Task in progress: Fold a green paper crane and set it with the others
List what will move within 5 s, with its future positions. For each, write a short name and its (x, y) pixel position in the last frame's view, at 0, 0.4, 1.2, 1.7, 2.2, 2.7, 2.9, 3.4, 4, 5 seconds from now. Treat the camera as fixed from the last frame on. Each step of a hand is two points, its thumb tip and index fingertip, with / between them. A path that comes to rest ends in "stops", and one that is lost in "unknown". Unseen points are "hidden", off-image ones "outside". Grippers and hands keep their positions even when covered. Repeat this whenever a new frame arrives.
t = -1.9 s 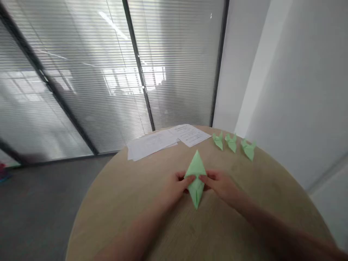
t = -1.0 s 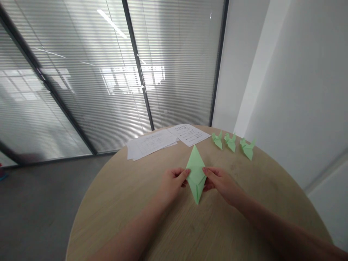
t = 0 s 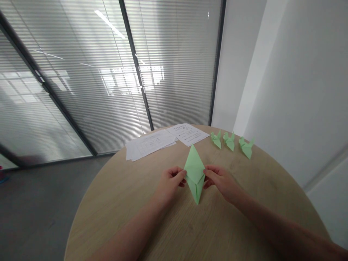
left hand: (188, 171)/(186, 178) (193, 171)/(193, 179) (193, 172)/(192, 179) (190, 170)/(187, 178) (193, 175)/(192, 183) (193, 175)/(192, 181) (190, 171)/(189, 177) (189, 172)/(189, 166) (186, 166)/(185, 167) (192, 176)/(188, 166)
right hand: (200, 171)/(198, 177) (199, 171)/(198, 178) (199, 172)/(198, 179) (199, 171)/(200, 177) (196, 176)/(195, 178) (195, 178)/(196, 183) (197, 173)/(195, 182) (201, 166)/(198, 173) (194, 174)/(192, 179) (193, 178)/(197, 172)

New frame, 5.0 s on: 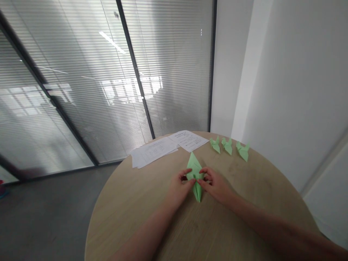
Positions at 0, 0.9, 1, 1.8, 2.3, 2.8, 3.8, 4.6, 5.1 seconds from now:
green folded origami paper: (195, 175) (199, 176) (199, 176) (198, 176) (193, 176) (190, 178) (193, 181) (196, 180) (196, 188)
left hand: (196, 179)/(191, 171) (192, 186)/(193, 169) (191, 186)/(193, 170) (192, 173)/(194, 172) (189, 174)/(189, 173) (189, 173)/(187, 173) (193, 171)/(190, 167) (191, 172)/(192, 179) (190, 169)/(190, 167)
right hand: (197, 181)/(199, 176) (209, 170)/(205, 167) (209, 169)/(204, 167) (202, 180)/(199, 165) (199, 179)/(194, 166) (201, 175)/(191, 173) (199, 175)/(194, 167) (195, 187)/(198, 161) (196, 194)/(195, 165)

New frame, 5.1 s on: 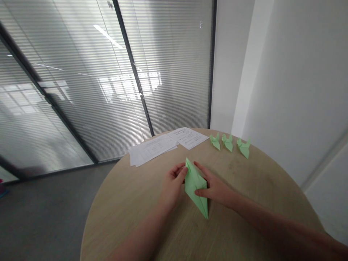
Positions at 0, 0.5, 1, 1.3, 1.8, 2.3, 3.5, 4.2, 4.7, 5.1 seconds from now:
green folded origami paper: (196, 187) (197, 188) (196, 194) (196, 194) (196, 195) (198, 180) (198, 197) (202, 205) (204, 209) (205, 212)
left hand: (189, 167)/(189, 165) (197, 184)/(189, 160) (191, 171)/(185, 158) (186, 164)/(187, 165) (184, 163)/(184, 166) (188, 166)/(193, 177) (193, 169)/(192, 173) (198, 172)/(194, 173) (200, 175)/(197, 172) (200, 175)/(200, 180)
right hand: (195, 193)/(194, 162) (195, 196)/(192, 164) (195, 201)/(190, 166) (196, 201)/(190, 168) (193, 190)/(191, 187) (200, 170)/(195, 175) (195, 179)/(198, 190) (197, 177)/(198, 188) (196, 178)/(199, 189) (196, 181)/(199, 192)

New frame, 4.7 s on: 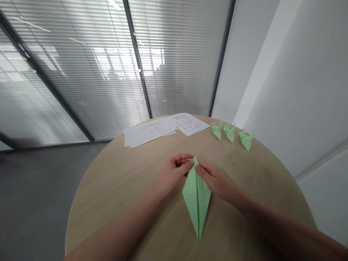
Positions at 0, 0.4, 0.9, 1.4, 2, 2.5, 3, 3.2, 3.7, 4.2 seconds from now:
green folded origami paper: (197, 196) (198, 199) (197, 198) (198, 202) (202, 181) (205, 179) (206, 178) (205, 180) (203, 182) (201, 182)
left hand: (197, 163)/(194, 159) (197, 163)/(196, 167) (196, 162)/(195, 167) (192, 159)/(192, 165) (197, 167)/(195, 178) (202, 172)/(195, 182) (202, 171)/(197, 180) (202, 173)/(196, 180) (202, 169)/(199, 179) (199, 168)/(196, 176)
right hand: (192, 166)/(194, 176) (192, 168)/(193, 179) (192, 167)/(194, 179) (188, 175)/(198, 184) (198, 159)/(204, 168) (201, 155)/(204, 164) (201, 154)/(204, 161) (202, 153)/(201, 158) (203, 151)/(199, 155) (201, 154)/(201, 162)

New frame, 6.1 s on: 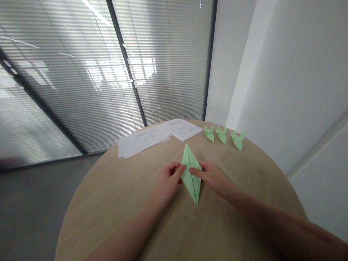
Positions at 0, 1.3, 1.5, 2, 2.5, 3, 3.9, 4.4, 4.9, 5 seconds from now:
green folded origami paper: (191, 173) (191, 174) (188, 173) (188, 171) (184, 169) (185, 171) (188, 171) (188, 170) (192, 168) (194, 168)
left hand: (187, 165)/(183, 170) (192, 170)/(188, 173) (189, 168)/(185, 173) (189, 169)/(188, 176) (186, 166)/(186, 172) (188, 167)/(189, 173) (185, 169)/(182, 172) (184, 167)/(182, 170) (186, 168)/(186, 170) (187, 168)/(190, 168)
right hand: (187, 170)/(187, 172) (188, 168)/(188, 174) (188, 168)/(188, 172) (189, 167)/(191, 168) (190, 170)/(192, 165) (189, 171)/(190, 170) (189, 170)/(191, 163) (188, 168)/(187, 173) (189, 170)/(189, 169) (190, 170)/(190, 169)

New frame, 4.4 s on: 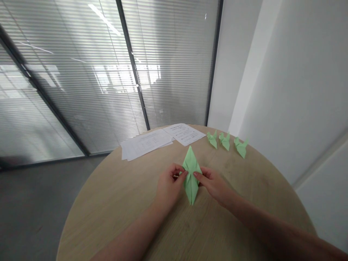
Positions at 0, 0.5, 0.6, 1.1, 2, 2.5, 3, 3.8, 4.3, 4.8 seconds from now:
green folded origami paper: (191, 175) (196, 173) (197, 173) (189, 164) (192, 173) (189, 173) (190, 176) (193, 173) (195, 173) (197, 175)
left hand: (187, 172)/(186, 174) (189, 173)/(190, 174) (191, 173)/(193, 173) (189, 168)/(192, 163) (189, 167)/(192, 171) (194, 172)/(195, 174) (194, 171)/(193, 176) (188, 167)/(185, 168) (186, 167)/(187, 170) (190, 169)/(191, 174)
right hand: (191, 173)/(190, 178) (193, 175)/(192, 174) (194, 175)/(193, 174) (192, 179)/(190, 170) (196, 176)/(189, 171) (195, 177)/(193, 160) (196, 176)/(194, 179) (195, 170)/(197, 173) stops

